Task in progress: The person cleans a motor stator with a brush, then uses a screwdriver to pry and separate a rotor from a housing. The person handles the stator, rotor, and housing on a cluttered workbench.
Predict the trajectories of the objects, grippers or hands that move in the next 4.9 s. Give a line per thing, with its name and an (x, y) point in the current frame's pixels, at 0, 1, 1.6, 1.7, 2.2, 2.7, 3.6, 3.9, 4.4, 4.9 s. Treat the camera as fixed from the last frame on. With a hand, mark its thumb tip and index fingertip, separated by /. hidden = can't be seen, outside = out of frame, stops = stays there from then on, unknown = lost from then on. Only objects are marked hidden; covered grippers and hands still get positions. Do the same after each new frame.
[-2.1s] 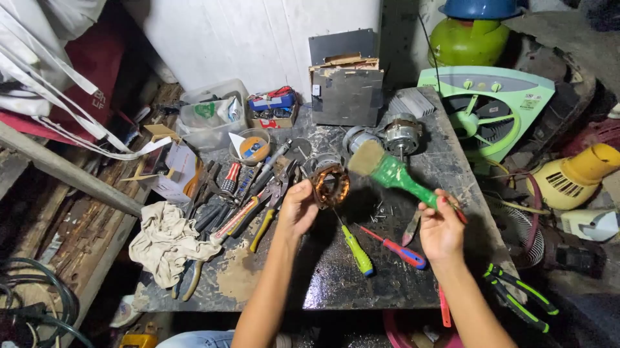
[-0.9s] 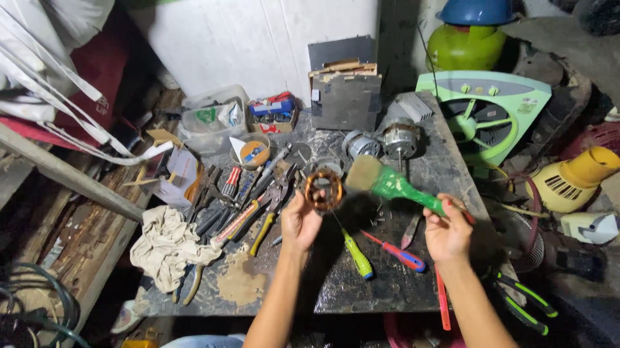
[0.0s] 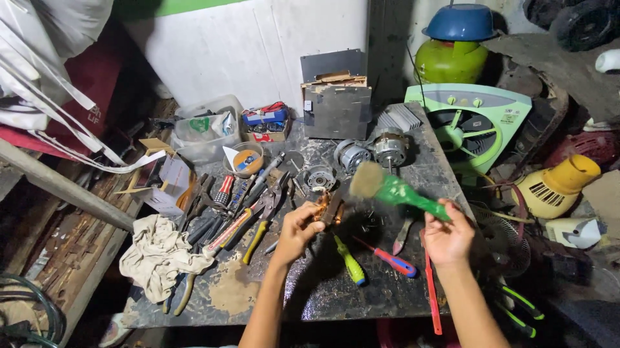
green paintbrush with red handle tip: (404, 194) (399, 200) (415, 184) (414, 184) (379, 210) (372, 206) (351, 211) (346, 209) (385, 193) (381, 211)
motor stator with copper windings: (329, 209) (335, 213) (346, 205) (344, 204) (336, 205) stops
left hand: (330, 224)/(328, 219) (338, 228)/(341, 224) (338, 207)/(337, 211) (333, 206)/(335, 208) (322, 232)/(326, 210) (353, 240)/(347, 220) (352, 237)/(349, 226) stops
right hand: (450, 206)/(448, 205) (443, 205)/(438, 203) (457, 201)/(451, 197) (455, 202)/(449, 196) (402, 217)/(404, 210) (386, 222)/(385, 220) (362, 229)/(362, 225) (362, 228)/(360, 222) (397, 209)/(399, 206) (397, 217)/(398, 216)

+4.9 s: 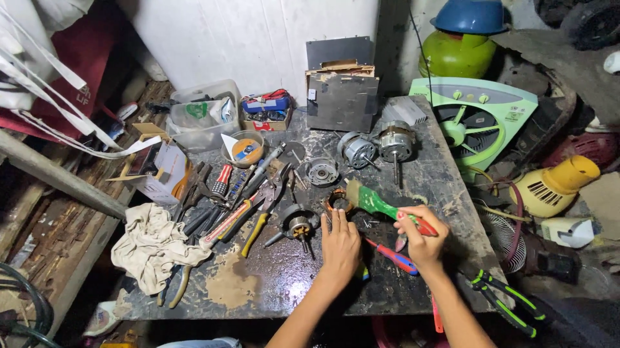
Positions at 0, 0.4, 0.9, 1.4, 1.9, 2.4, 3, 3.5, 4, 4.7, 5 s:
green paintbrush with red handle tip: (384, 207) (388, 211) (387, 210) (373, 212) (384, 209) (405, 201) (407, 200) (402, 198) (398, 204) (398, 210) (400, 210)
left hand: (350, 230)/(349, 224) (350, 229)/(349, 224) (355, 235)/(349, 226) (359, 251)/(344, 238) (357, 244)/(344, 235) (352, 197)/(350, 196) (326, 205)/(328, 190) (348, 197)/(330, 186) (330, 203)/(338, 185) (320, 183)/(328, 175) (333, 196)/(339, 181)
right hand: (400, 214)/(401, 213) (410, 211)/(410, 209) (410, 212)/(410, 210) (390, 223)/(388, 218) (408, 216)/(404, 212) (426, 203)/(428, 202) (426, 204)/(428, 202) (423, 208)/(423, 204) (415, 209)/(416, 205) (424, 209)/(423, 207) (429, 209)/(427, 207)

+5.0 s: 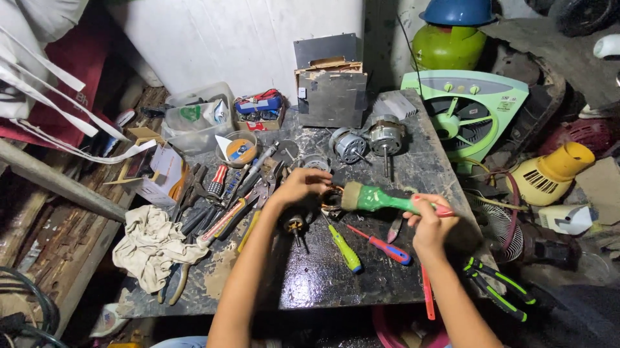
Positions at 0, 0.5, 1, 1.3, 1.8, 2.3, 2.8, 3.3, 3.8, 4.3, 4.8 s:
green paintbrush with red handle tip: (389, 201) (391, 196) (387, 199) (395, 196) (386, 202) (390, 197) (387, 201) (377, 210) (390, 188) (344, 202) (349, 191)
left hand: (325, 191)/(330, 175) (338, 197)/(323, 174) (325, 208)/(322, 179) (334, 205)/(324, 178) (327, 190)/(321, 173) (323, 192)/(323, 171) (329, 190)/(327, 165) (296, 183)/(288, 161) (234, 221)/(243, 204) (248, 233)/(258, 218) (241, 231)/(250, 217)
right hand: (417, 198)/(416, 197) (410, 198)/(411, 195) (413, 198)/(413, 196) (417, 197)/(417, 195) (408, 201)/(407, 199) (413, 199)/(414, 197) (410, 200)/(410, 199) (399, 204)/(398, 203) (420, 194)/(421, 193) (361, 208)/(361, 208) (373, 198)/(372, 193)

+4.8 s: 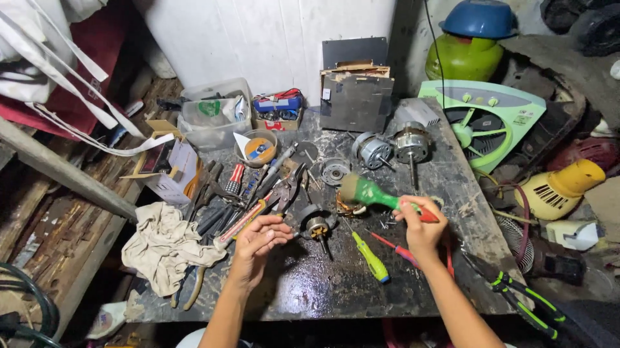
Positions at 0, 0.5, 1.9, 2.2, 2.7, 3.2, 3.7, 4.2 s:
green paintbrush with red handle tip: (381, 197) (400, 190) (401, 192) (405, 195) (375, 202) (403, 197) (412, 191) (397, 197)
left hand: (273, 234)/(280, 219) (269, 235)/(276, 221) (300, 241)/(306, 226) (292, 227)/(291, 214) (299, 232)/(296, 220) stops
right hand: (406, 206)/(404, 201) (425, 200)/(424, 196) (419, 204)/(419, 197) (431, 201)/(431, 200) (392, 208)/(395, 204) (438, 198)/(436, 196) (440, 196)/(440, 194) (418, 208)/(417, 202)

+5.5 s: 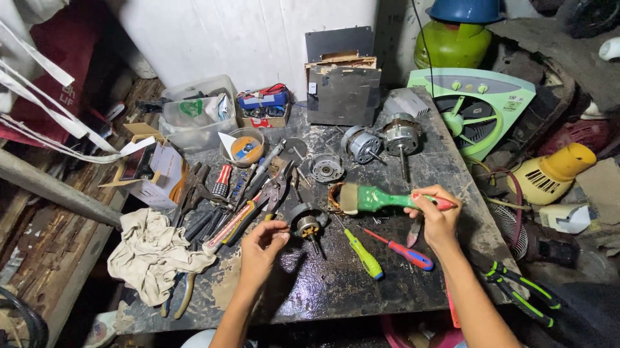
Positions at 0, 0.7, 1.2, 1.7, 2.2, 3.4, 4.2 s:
green paintbrush with red handle tip: (387, 200) (398, 186) (378, 191) (393, 187) (384, 186) (392, 201) (421, 184)
left hand: (289, 237)/(286, 225) (286, 241)/(287, 227) (285, 240)/(286, 227) (287, 240)/(289, 227) (286, 241)/(287, 228) (289, 243)/(290, 230) (349, 181)/(343, 183)
right hand: (414, 197)/(415, 195) (423, 194)/(423, 190) (400, 203)/(399, 196) (418, 196)/(417, 191) (403, 200)/(404, 191) (424, 200)/(420, 199) (458, 189)/(457, 189)

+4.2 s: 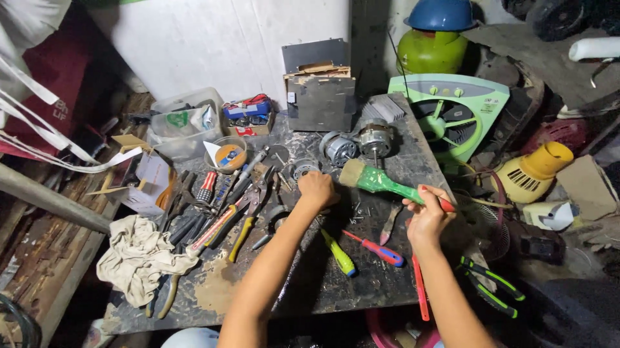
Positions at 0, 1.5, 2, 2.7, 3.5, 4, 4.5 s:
green paintbrush with red handle tip: (389, 185) (381, 185) (346, 200) (339, 219) (351, 214) (358, 215) (351, 215)
motor stator with copper windings: (327, 198) (271, 192) (258, 222) (270, 226) (271, 236) (270, 251) (277, 254)
left hand: (328, 185)/(323, 187) (254, 194)/(254, 186) (237, 230)/(241, 214) (249, 230)/(266, 225) (250, 239)/(260, 219) (258, 263)/(259, 214) (264, 272)/(257, 217)
right hand: (423, 188)/(423, 188) (418, 188)/(420, 189) (384, 200)/(384, 200) (380, 215)/(379, 211) (392, 211)/(389, 207) (400, 211)/(395, 208) (391, 218)/(392, 211)

